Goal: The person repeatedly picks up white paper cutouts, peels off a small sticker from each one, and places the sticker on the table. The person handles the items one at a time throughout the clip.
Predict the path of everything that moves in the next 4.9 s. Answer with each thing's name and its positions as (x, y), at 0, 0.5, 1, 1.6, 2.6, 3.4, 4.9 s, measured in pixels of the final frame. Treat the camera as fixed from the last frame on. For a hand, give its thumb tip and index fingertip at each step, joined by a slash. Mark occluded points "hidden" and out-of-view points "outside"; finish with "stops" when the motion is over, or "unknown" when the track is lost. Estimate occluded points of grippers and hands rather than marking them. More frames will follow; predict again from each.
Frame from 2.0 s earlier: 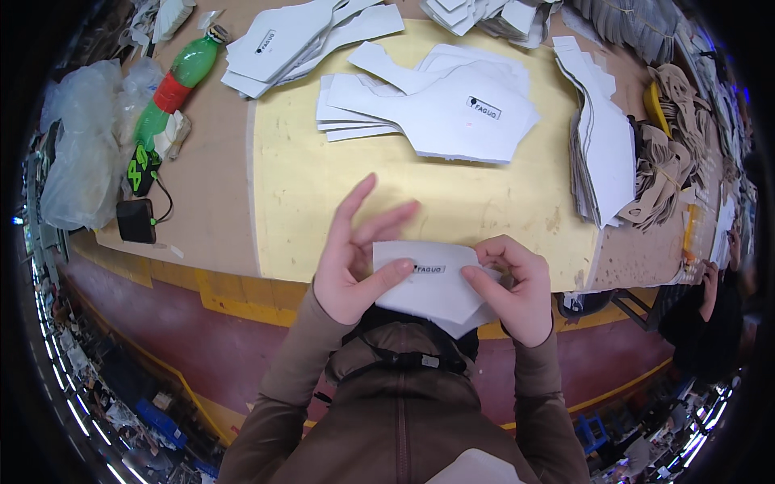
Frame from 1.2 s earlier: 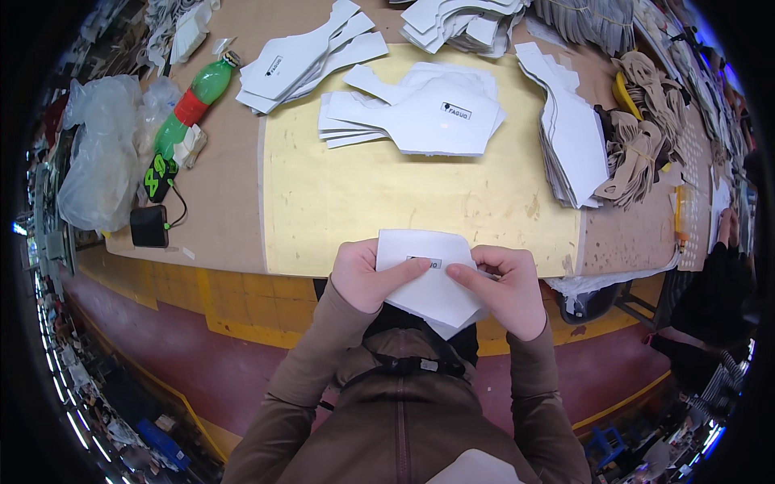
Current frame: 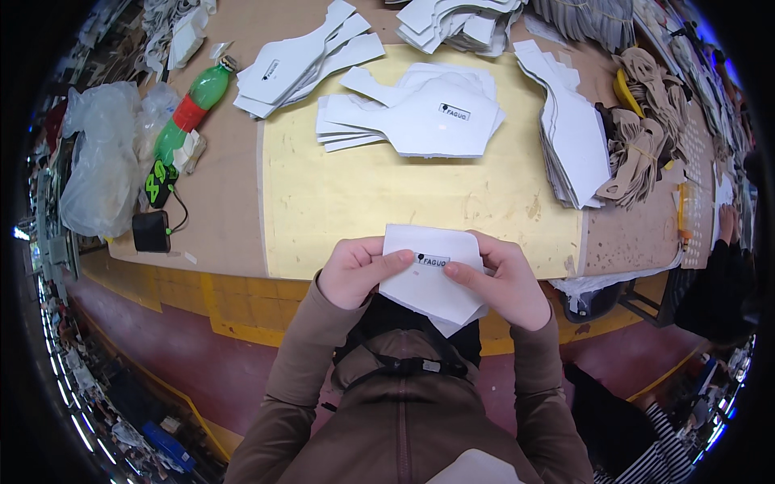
white cutout panel with rectangular slot: (432, 276) (425, 273) (448, 285) (442, 277) (453, 318) (488, 332) (444, 304)
small FAGUO logo sticker: (432, 261) (422, 259) (450, 275) (443, 261) (455, 308) (491, 325) (425, 251)
left hand: (404, 253)/(423, 250) (397, 253)/(412, 249) (435, 278)/(455, 239) (393, 256)/(421, 239) (442, 318)/(455, 263) (477, 340)/(482, 295) (416, 227)/(433, 231)
right hand: (446, 256)/(441, 254) (446, 260)/(444, 266) (451, 262)/(454, 223) (464, 260)/(462, 244) (457, 279)/(462, 258) (485, 284)/(483, 274) (483, 283)/(488, 266)

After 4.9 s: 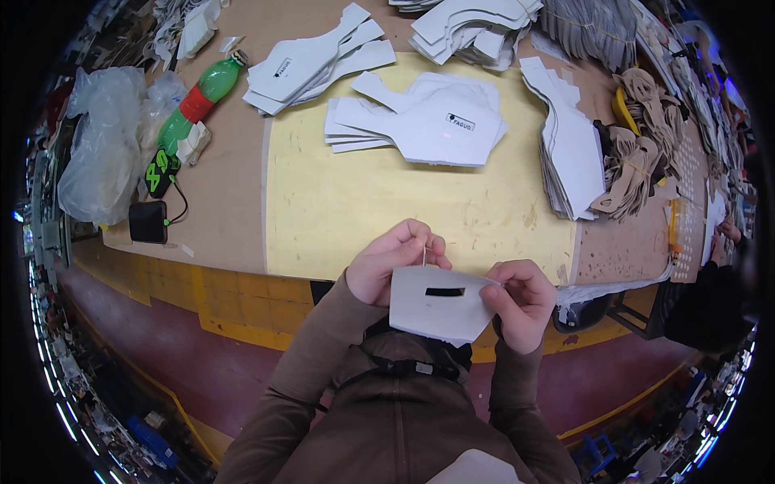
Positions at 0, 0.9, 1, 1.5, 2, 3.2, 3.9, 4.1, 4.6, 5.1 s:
white cutout panel with rectangular slot: (442, 306) (418, 298) (409, 296) (415, 285) (424, 245) (422, 235) stops
small FAGUO logo sticker: (425, 254) (412, 262) (409, 243) (416, 216) hidden (416, 219) stops
left hand: (418, 231)/(434, 236) (395, 235)/(404, 262) (401, 240)/(404, 245) (400, 233)/(412, 220) (398, 254)/(371, 209) (395, 240)/(398, 230) (395, 240)/(401, 230) (394, 242)/(403, 232) (396, 246)/(409, 227) (394, 250)/(412, 226)
right hand: (480, 287)/(485, 271) (445, 297)/(440, 291) (441, 309)/(433, 305) (449, 272)/(450, 260) (450, 235)/(455, 214) (448, 231)/(449, 221) stops

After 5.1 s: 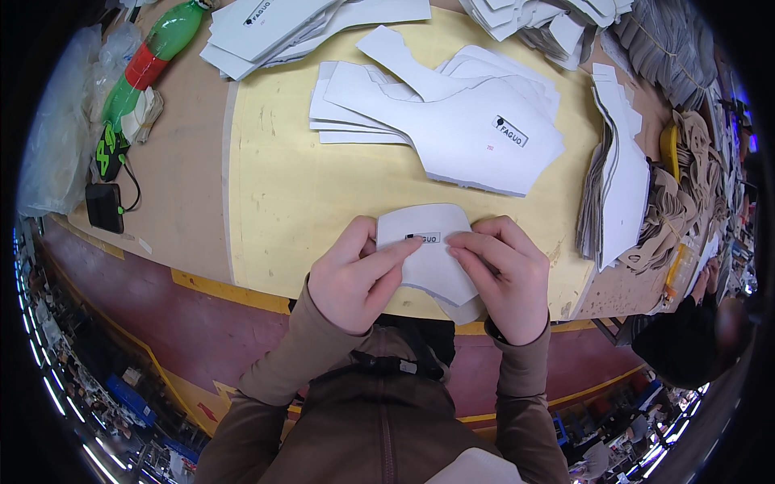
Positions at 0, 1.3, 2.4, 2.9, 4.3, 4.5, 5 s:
left hand: (389, 264)/(415, 241) (390, 256)/(411, 237) (398, 254)/(395, 235) (397, 253)/(394, 233) (384, 282)/(416, 253) (387, 286)/(419, 253) (392, 287)/(420, 245)
right hand: (459, 253)/(457, 237) (460, 262)/(452, 240) (463, 267)/(443, 246) (461, 261)/(442, 246) (459, 250)/(452, 227) stops

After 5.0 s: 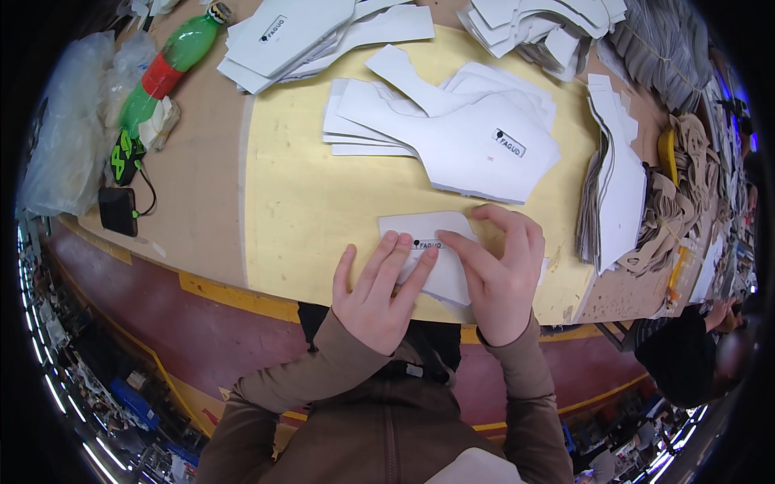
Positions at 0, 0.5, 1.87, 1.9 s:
white cutout panel with rectangular slot: (434, 258) (435, 256) (460, 308) (460, 305)
small FAGUO logo sticker: (427, 244) (427, 244) (468, 300) (468, 296)
left hand: (400, 291)/(426, 252) (398, 292)/(424, 257) (449, 281)/(459, 271) (448, 282)/(458, 271)
right hand: (466, 248)/(455, 231) (458, 250)/(440, 230) (488, 296)/(479, 288) (487, 295)/(479, 287)

